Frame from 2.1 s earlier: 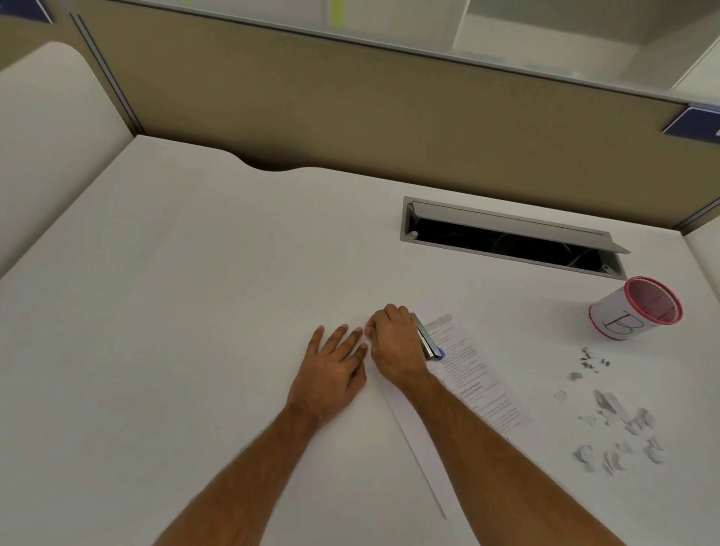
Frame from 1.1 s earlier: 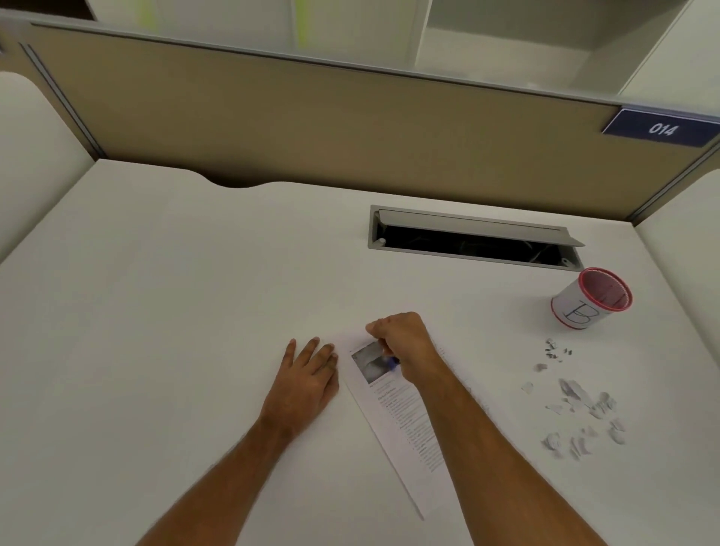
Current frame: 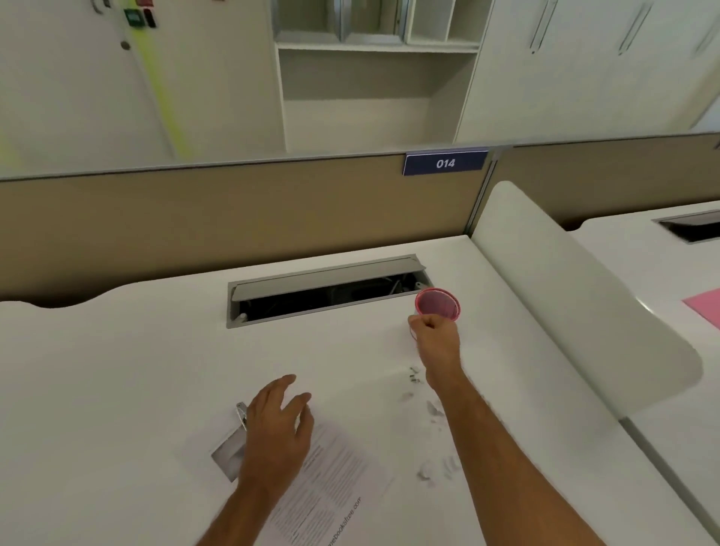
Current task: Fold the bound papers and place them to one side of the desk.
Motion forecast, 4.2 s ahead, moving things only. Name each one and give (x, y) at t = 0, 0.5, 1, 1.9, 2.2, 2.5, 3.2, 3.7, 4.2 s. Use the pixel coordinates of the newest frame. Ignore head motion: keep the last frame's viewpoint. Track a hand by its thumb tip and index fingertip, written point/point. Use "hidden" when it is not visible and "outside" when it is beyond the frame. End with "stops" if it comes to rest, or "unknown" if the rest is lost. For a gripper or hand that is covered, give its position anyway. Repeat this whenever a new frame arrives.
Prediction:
printed paper sheets: (306, 473) (306, 473) (306, 473) (306, 473) (295, 485) (288, 475) (256, 412) (247, 362) (254, 389)
silver and blue stapler: (243, 414) (243, 414) (244, 416) (247, 418) (249, 416) (288, 383) hidden hidden hidden
left hand: (303, 411)/(308, 402) (346, 374)/(346, 361) (300, 389)/(299, 378) (206, 447)/(176, 439) (212, 459)/(205, 446) (224, 451)/(226, 435) (196, 381)/(192, 365) (160, 361)/(161, 339) (163, 381)/(183, 386)
right hand: (412, 321)/(407, 326) (446, 295)/(446, 297) (354, 337)/(349, 335) (241, 429)/(257, 412) (247, 425)/(259, 417) (285, 390)/(292, 393) (316, 344)/(324, 343) (278, 349)/(277, 333) (277, 384)/(289, 365)

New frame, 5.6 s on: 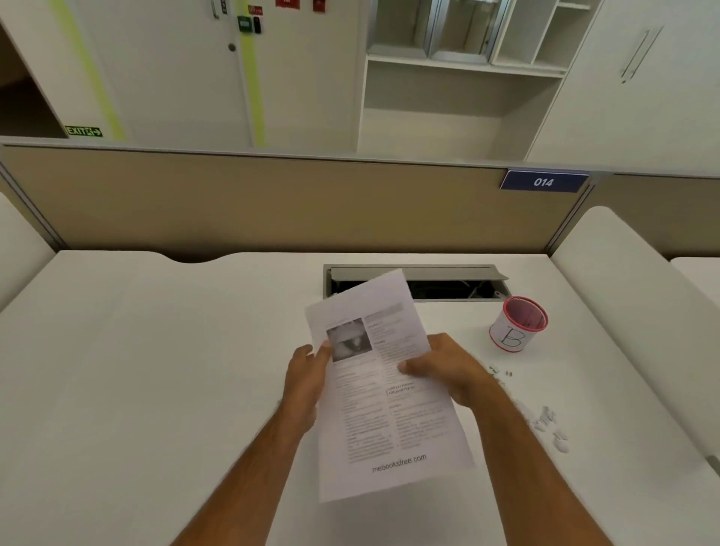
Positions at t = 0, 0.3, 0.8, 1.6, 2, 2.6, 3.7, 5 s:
printed paper sheets: (382, 388) (379, 407) (373, 430) (361, 434) (361, 432) (361, 438) (363, 460) (363, 445)
silver and blue stapler: hidden (444, 362) (444, 362) (415, 325) (361, 324) (339, 311) (341, 323) (408, 317)
left hand: (329, 338)/(321, 344) (334, 338)/(340, 338) (329, 360)/(335, 366) (319, 367)/(326, 373) (321, 363)/(327, 366) (329, 366)/(335, 372) (341, 371)/(347, 377) (330, 370)/(331, 363)
right hand: (402, 370)/(395, 358) (402, 403)/(396, 380) (422, 367)/(419, 380) (413, 323)/(421, 326) (357, 311)/(368, 310) (336, 305)/(339, 312) (324, 303)/(337, 331) (409, 318)/(399, 330)

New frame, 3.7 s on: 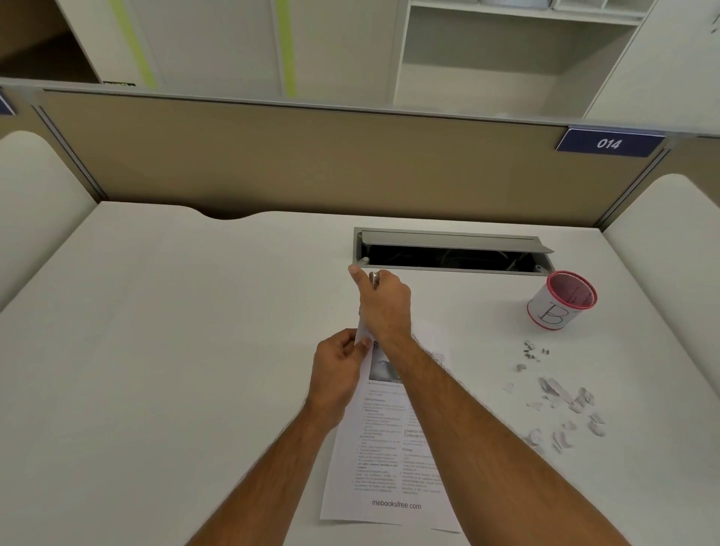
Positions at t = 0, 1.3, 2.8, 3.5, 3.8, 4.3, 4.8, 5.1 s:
printed paper sheets: (388, 422) (388, 409) (391, 375) (407, 359) (410, 338) (406, 348) (394, 258) (360, 243)
silver and blue stapler: (374, 284) (441, 285) (494, 311) (485, 305) stops
left hand: (370, 334)/(376, 340) (358, 332)/(359, 325) (357, 309)/(360, 310) (404, 295)/(401, 274) (392, 259)/(394, 223) (410, 258)/(407, 227) (379, 304)/(376, 278) (331, 264)/(329, 243)
right hand: (355, 264)/(368, 293) (443, 286)/(431, 298) (451, 304)/(455, 288) (411, 275)/(399, 273) (439, 276)/(420, 270) (441, 254)/(429, 265) (442, 187)/(414, 207) (400, 214)/(412, 204)

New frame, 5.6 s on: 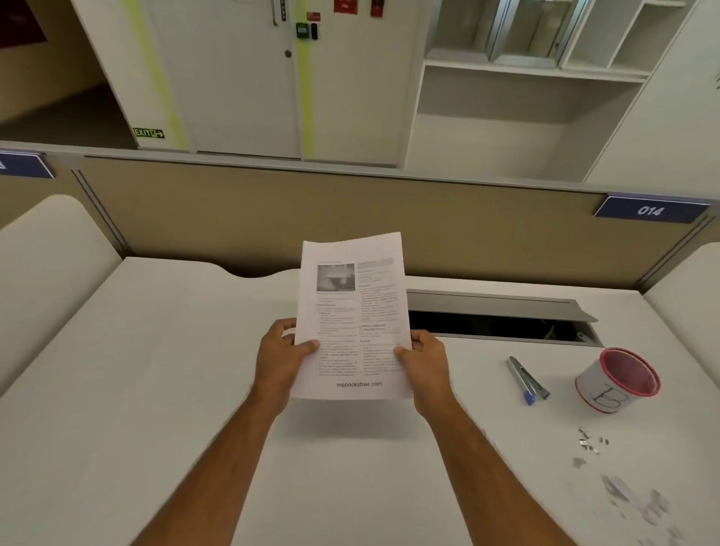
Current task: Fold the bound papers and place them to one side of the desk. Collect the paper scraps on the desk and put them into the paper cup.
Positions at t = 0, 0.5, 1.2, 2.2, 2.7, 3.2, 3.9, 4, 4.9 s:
printed paper sheets: (353, 320) (335, 326) (343, 329) stops
bunch of white paper scraps: (633, 498) (633, 498) (633, 498) (633, 498) (633, 498) (633, 498) (633, 498) (628, 490) (609, 492)
left hand: (317, 341)/(304, 325) (299, 343)/(294, 322) (299, 348)/(305, 334) (397, 406)/(401, 390) (491, 452)/(489, 432) (559, 501)/(558, 472) (585, 481)/(570, 440) (585, 479)/(577, 444) (556, 459)/(564, 438)
right hand: (399, 350)/(397, 342) (378, 344)/(376, 328) (385, 349)/(383, 336) (445, 411)/(441, 398) (536, 469)/(528, 456) (656, 519)/(641, 495) (666, 525)/(634, 495) (657, 520)/(629, 497) (603, 489)/(588, 481)

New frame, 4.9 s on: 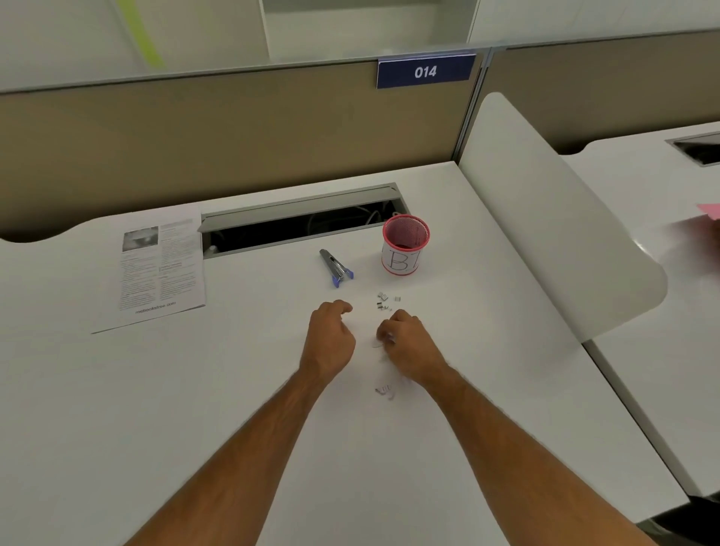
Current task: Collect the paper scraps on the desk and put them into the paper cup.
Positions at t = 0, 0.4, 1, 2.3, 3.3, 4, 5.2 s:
bunch of white paper scraps: (388, 337) (410, 310) (410, 226) hidden hidden hidden hidden
bunch of crumpled white paper scraps: (386, 391) (386, 391) (386, 391) (386, 391) (391, 372) (400, 349) (396, 227)
left hand: (337, 324)/(347, 305) (341, 316)/(357, 305) (369, 269)/(381, 260) (367, 352)/(383, 325) (352, 343)/(369, 322) (352, 329)/(364, 313) (377, 247)/(377, 241)
right hand: (386, 336)/(378, 334) (416, 315)/(404, 308) (414, 222)/(408, 216) (441, 353)/(425, 346) (382, 382)/(381, 365) (404, 358)/(400, 362) (393, 230)/(404, 218)

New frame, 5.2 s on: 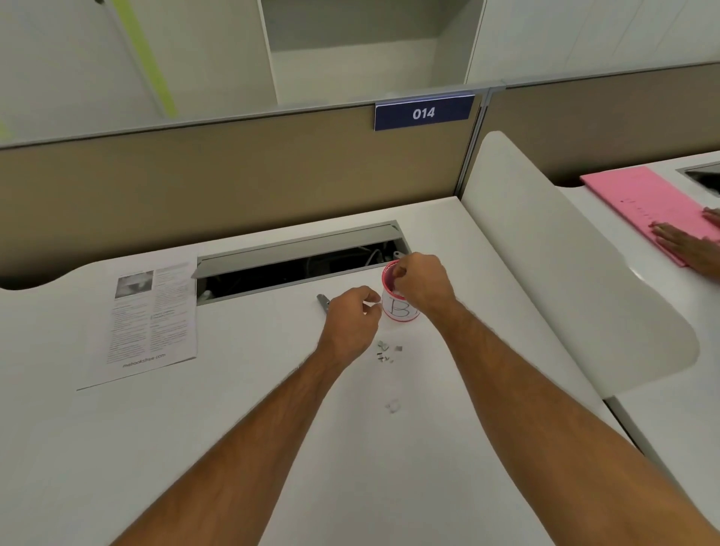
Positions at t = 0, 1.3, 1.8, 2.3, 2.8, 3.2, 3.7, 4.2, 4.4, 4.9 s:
small white paper scrap: (393, 405) (400, 404) (411, 288) hidden hidden hidden hidden hidden hidden hidden
pinch of tiny dark-printed paper scraps: (387, 351) (387, 351) (387, 351) (387, 351) (387, 351) (381, 345) (386, 345) (400, 296) (407, 282) hidden
left hand: (375, 301)/(375, 293) (352, 366)/(359, 355) (378, 321)/(376, 325) (352, 328)/(358, 324) (346, 345)/(352, 339) (333, 353)/(338, 345) (340, 354)/(343, 345) (357, 345)/(362, 339) (364, 327)/(366, 322) (358, 325)/(363, 319)
right hand: (393, 279)/(405, 265) (402, 405)/(395, 405) (420, 280)/(414, 285) (411, 283)/(407, 275) (387, 347)/(383, 333) (388, 344)/(379, 341) (387, 348)/(388, 346) (400, 297)/(400, 295) (409, 281)/(409, 277) (412, 284)/(405, 281)

